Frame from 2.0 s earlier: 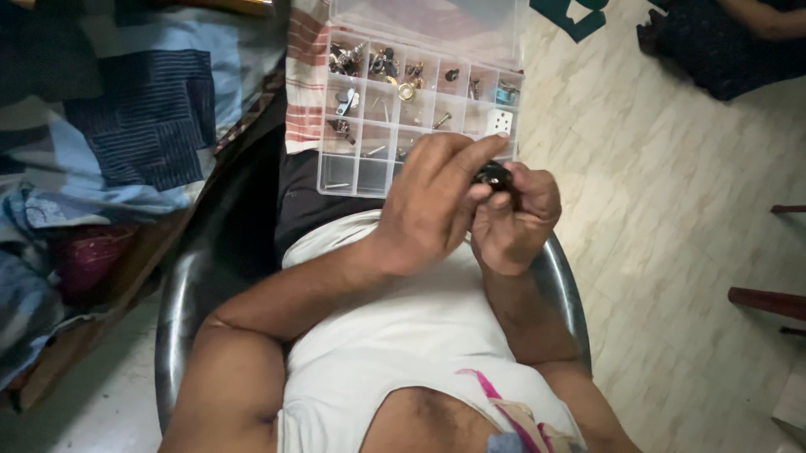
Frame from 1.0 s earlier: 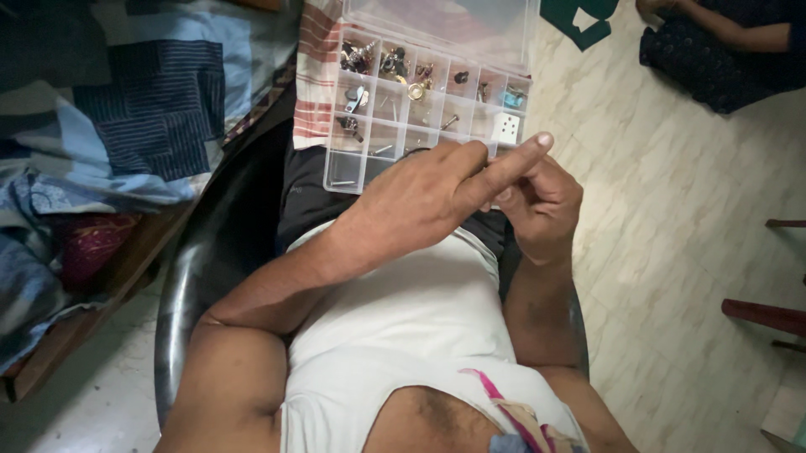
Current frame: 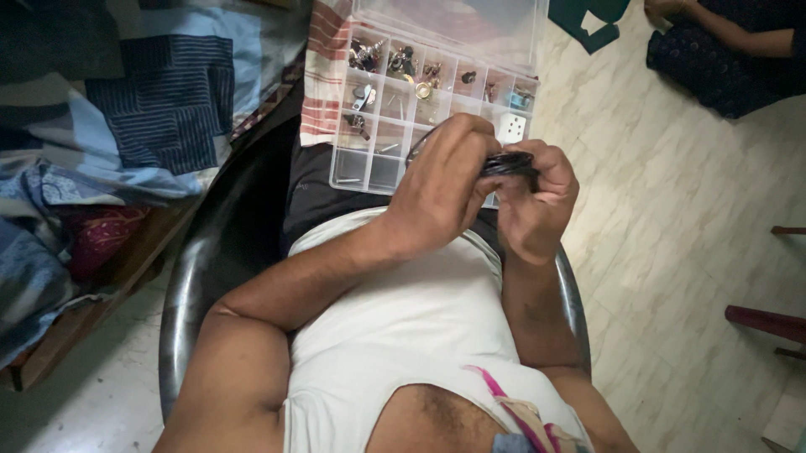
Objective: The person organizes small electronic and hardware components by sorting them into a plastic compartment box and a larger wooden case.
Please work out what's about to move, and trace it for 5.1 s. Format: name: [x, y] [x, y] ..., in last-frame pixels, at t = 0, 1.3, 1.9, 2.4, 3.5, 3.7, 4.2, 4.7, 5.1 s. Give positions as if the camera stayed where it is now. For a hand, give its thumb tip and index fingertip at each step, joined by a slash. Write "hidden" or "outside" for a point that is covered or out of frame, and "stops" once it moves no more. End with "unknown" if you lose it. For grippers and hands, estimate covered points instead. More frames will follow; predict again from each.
black audio cable: [506, 165] [524, 181] [516, 160] [515, 170] [515, 168] [519, 173] [518, 157] [525, 159] [534, 169]
left hand: [508, 183]/[496, 144] [520, 211]/[524, 139] [507, 184]/[497, 144] [496, 185]/[491, 158] [493, 174]/[490, 148] [514, 191]/[491, 157] [493, 179]/[494, 145] [514, 184]/[506, 137] [523, 219]/[529, 135]
right hand: [515, 176]/[520, 161] [551, 177]/[541, 164] [523, 182]/[546, 140] [505, 179]/[518, 158] [496, 167]/[515, 137] [531, 170]/[539, 158] [504, 160]/[527, 135] [517, 160]/[542, 140] [535, 186]/[534, 145]

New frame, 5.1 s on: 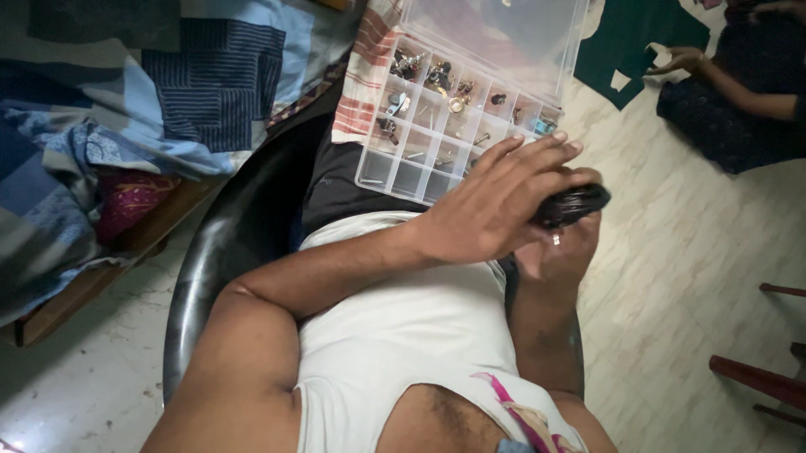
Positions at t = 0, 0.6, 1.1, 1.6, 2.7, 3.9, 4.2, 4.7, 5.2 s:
black audio cable: [570, 205] [548, 200] [541, 198] [551, 199] [542, 188] [532, 167] [542, 169] [537, 171] [523, 176]
left hand: [553, 249]/[576, 173] [529, 202]/[546, 178] [520, 202]/[524, 183] [548, 217]/[549, 179] [522, 191]/[541, 165] [531, 178]/[530, 156] [539, 188]/[538, 163] [541, 194]/[546, 146] [521, 191]/[540, 152]
right hand: [568, 221]/[571, 184] [552, 205]/[580, 178] [524, 202]/[549, 181] [569, 213]/[582, 206] [529, 202]/[542, 178] [548, 207]/[552, 196] [558, 192]/[564, 176] [551, 191]/[562, 183] [539, 192]/[541, 184]

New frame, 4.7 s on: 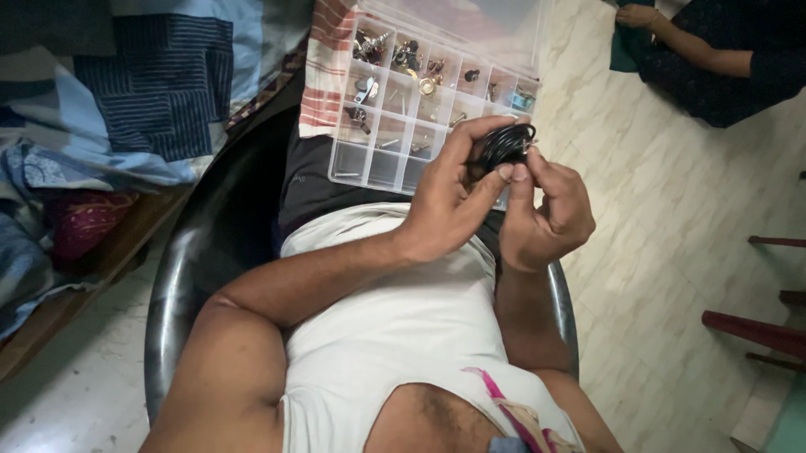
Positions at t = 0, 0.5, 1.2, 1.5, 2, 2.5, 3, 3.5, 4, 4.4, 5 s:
black audio cable: [506, 146] [493, 152] [487, 152] [501, 162] [478, 137] [494, 146] [504, 158] [526, 222] [529, 246] [486, 169] [474, 147]
left hand: [512, 170]/[513, 119] [492, 168]/[507, 126] [496, 162]/[518, 133] [510, 174]/[534, 145] [490, 142]/[496, 109] [502, 154]/[516, 121] [513, 170]/[528, 146] [528, 218]/[552, 209] [535, 251]/[559, 251] [494, 179]/[510, 168] [468, 147]/[474, 125]
right hand: [524, 166]/[534, 157] [511, 168]/[512, 159] [512, 163]/[511, 157] [518, 164]/[541, 164] [476, 180]/[504, 169] [484, 182]/[513, 183] [504, 180]/[520, 195] [541, 209]/[507, 160] [538, 204]/[533, 194] [550, 154]/[547, 156] [507, 181]/[539, 181]

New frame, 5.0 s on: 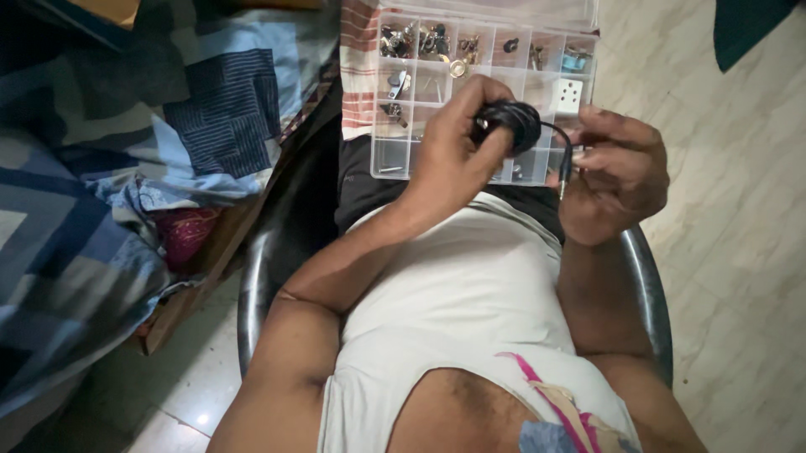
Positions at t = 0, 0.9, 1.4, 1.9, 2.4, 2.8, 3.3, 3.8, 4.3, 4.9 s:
black audio cable: [509, 126] [533, 107] [548, 108] [552, 113] [543, 125] [547, 158] [562, 194] [548, 134] [571, 159] [565, 145]
left hand: [502, 126]/[505, 101] [524, 130]/[532, 82] [535, 141]/[540, 93] [539, 144]/[537, 70] [540, 141]/[550, 101] [545, 155]/[566, 138] [554, 200]/[575, 189] [548, 139]/[557, 115] [565, 173]/[556, 159] [561, 168]/[562, 149]
right hand: [546, 161]/[588, 154] [550, 128]/[549, 121] [560, 121]/[583, 138] [562, 121]/[581, 130] [583, 140]/[602, 134] [586, 139]/[562, 130] [612, 127]/[595, 123] [606, 135]/[595, 117] [601, 119]/[608, 113] [626, 116]/[611, 105]

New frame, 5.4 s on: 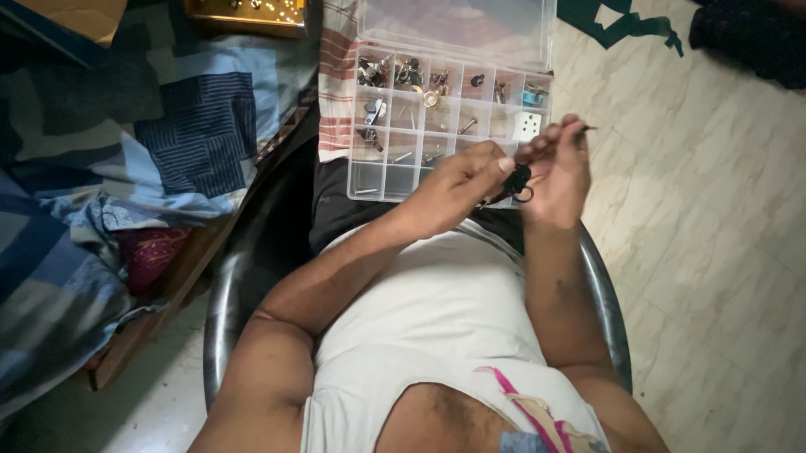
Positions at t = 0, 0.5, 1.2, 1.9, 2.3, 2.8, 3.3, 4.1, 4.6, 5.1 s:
black audio cable: [515, 182] [491, 154] [490, 135] [497, 149] [511, 182] [512, 171] [525, 204] [484, 137] [508, 135] [485, 132]
left hand: [504, 164]/[488, 194] [478, 128]/[483, 160] [490, 140]/[490, 131] [493, 154]/[498, 138] [488, 179]/[517, 164] [494, 173]/[511, 132] [520, 206]/[544, 182] [484, 135]/[491, 98] [495, 153]/[508, 118] [483, 143]/[490, 109]
right hand: [581, 126]/[570, 123] [599, 137]/[602, 119] [516, 158]/[510, 148] [556, 138]/[565, 135] [525, 160]/[515, 142] [530, 151]/[529, 151] [580, 123]/[572, 123] [507, 154]/[504, 143] [512, 144]/[520, 140] [502, 143]/[534, 126]

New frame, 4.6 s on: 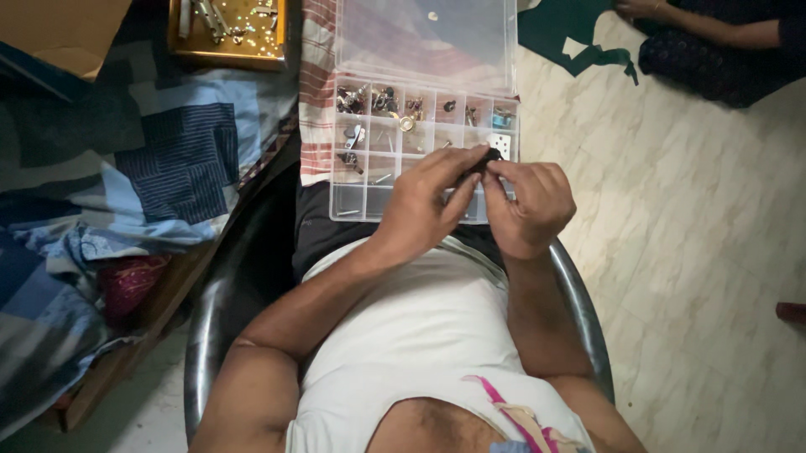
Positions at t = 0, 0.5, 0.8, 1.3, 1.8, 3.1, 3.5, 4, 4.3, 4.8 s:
black audio cable: [485, 161] [464, 159] [476, 164] [485, 176] [490, 204] [485, 180] [489, 165] [483, 186] [476, 183] [467, 192]
left hand: [474, 178]/[483, 145] [462, 168]/[467, 138] [469, 174]/[479, 144] [482, 198]/[497, 161] [473, 210]/[498, 198] [490, 191]/[482, 136] [497, 192]/[487, 134] [484, 209]/[497, 163] [474, 203]/[494, 155] [481, 218]/[486, 185]
right hand: [489, 169]/[496, 165] [480, 168]/[508, 152] [483, 173]/[492, 141] [489, 179]/[498, 165] [510, 174]/[475, 161] [519, 176]/[532, 166] [506, 167]/[522, 155] [514, 178]/[527, 168] [503, 176]/[509, 168] [514, 181]/[510, 182]

